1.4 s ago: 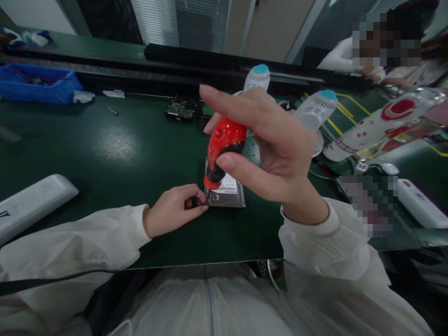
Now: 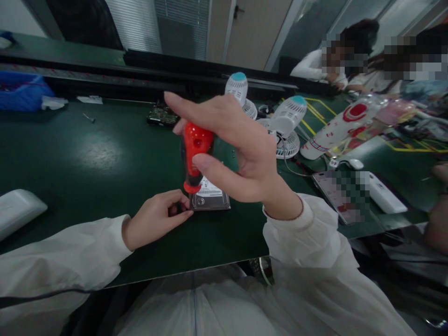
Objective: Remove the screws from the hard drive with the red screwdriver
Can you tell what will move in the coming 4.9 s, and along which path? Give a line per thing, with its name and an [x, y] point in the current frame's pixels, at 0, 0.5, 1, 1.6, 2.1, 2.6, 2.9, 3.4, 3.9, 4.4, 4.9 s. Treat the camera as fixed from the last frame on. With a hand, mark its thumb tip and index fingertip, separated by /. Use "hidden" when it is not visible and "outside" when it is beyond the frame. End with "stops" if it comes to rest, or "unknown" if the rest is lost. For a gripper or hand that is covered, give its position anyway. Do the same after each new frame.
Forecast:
right hand: [204, 152]/[172, 109] [201, 156]/[166, 115] [201, 155]/[168, 116] [205, 156]/[174, 116] [208, 155]/[170, 112] [200, 158]/[174, 120] [205, 151]/[174, 110] [214, 145]/[169, 106] [210, 148]/[171, 109] [198, 154]/[177, 118] [199, 157]/[170, 119]

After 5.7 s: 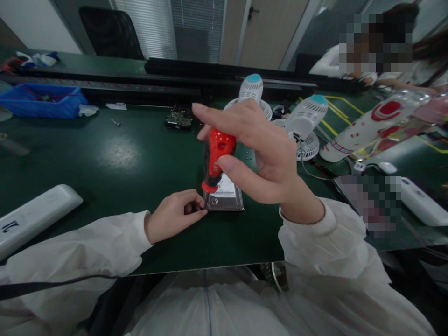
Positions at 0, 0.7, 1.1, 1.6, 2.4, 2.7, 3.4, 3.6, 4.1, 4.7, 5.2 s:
right hand: [226, 157]/[192, 124] [227, 154]/[193, 122] [221, 160]/[195, 124] [226, 162]/[192, 128] [227, 162]/[193, 121] [233, 158]/[193, 118] [227, 164]/[191, 125] [227, 168]/[189, 123] [225, 164]/[192, 127] [228, 162]/[197, 116] [219, 170]/[194, 119]

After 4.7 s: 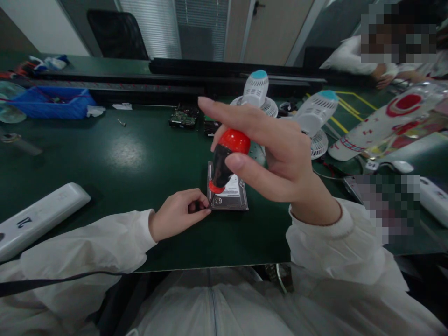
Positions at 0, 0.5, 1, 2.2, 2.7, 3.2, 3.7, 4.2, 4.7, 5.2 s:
right hand: [234, 160]/[201, 112] [224, 168]/[198, 116] [231, 160]/[202, 113] [224, 160]/[201, 116] [232, 158]/[198, 114] [223, 163]/[200, 109] [235, 155]/[201, 110] [224, 162]/[202, 120] [234, 158]/[201, 115] [240, 152]/[201, 106]

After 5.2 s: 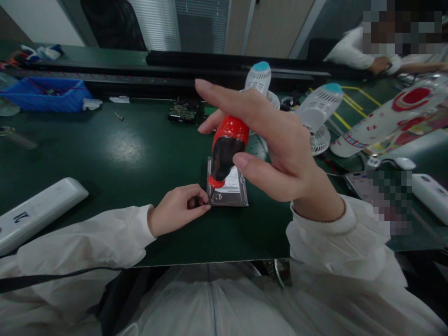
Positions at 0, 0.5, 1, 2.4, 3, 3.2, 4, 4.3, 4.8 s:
red and black screwdriver: [225, 156] [226, 157] [225, 155] [215, 154] [222, 154] [220, 155] [216, 154] [218, 156] [225, 155]
right hand: [242, 144]/[200, 95] [244, 141]/[202, 99] [244, 156]/[202, 103] [231, 154]/[191, 108] [218, 157]/[199, 105] [229, 150]/[198, 106] [233, 147]/[198, 103] [229, 152]/[199, 102] [228, 149]/[198, 98]

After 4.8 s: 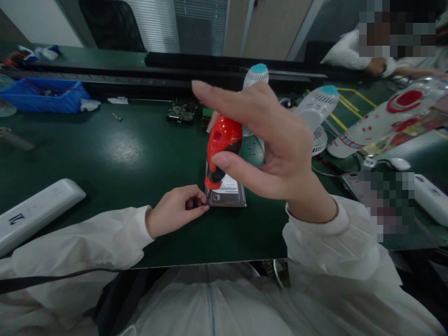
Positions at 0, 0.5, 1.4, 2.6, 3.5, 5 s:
right hand: [223, 151]/[194, 100] [214, 162]/[191, 109] [225, 155]/[190, 107] [229, 156]/[201, 107] [238, 147]/[202, 110] [244, 142]/[196, 99]

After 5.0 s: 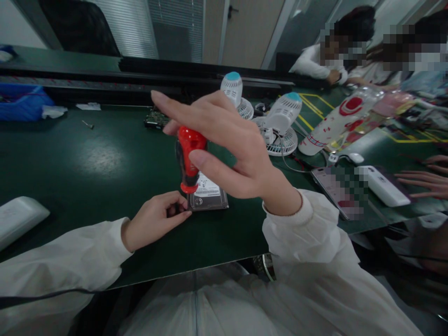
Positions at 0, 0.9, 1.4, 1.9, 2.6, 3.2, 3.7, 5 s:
right hand: [201, 148]/[156, 108] [205, 146]/[159, 107] [189, 162]/[156, 107] [201, 156]/[154, 110] [207, 155]/[162, 110] [191, 158]/[160, 116] [211, 152]/[164, 117] [212, 149]/[166, 109]

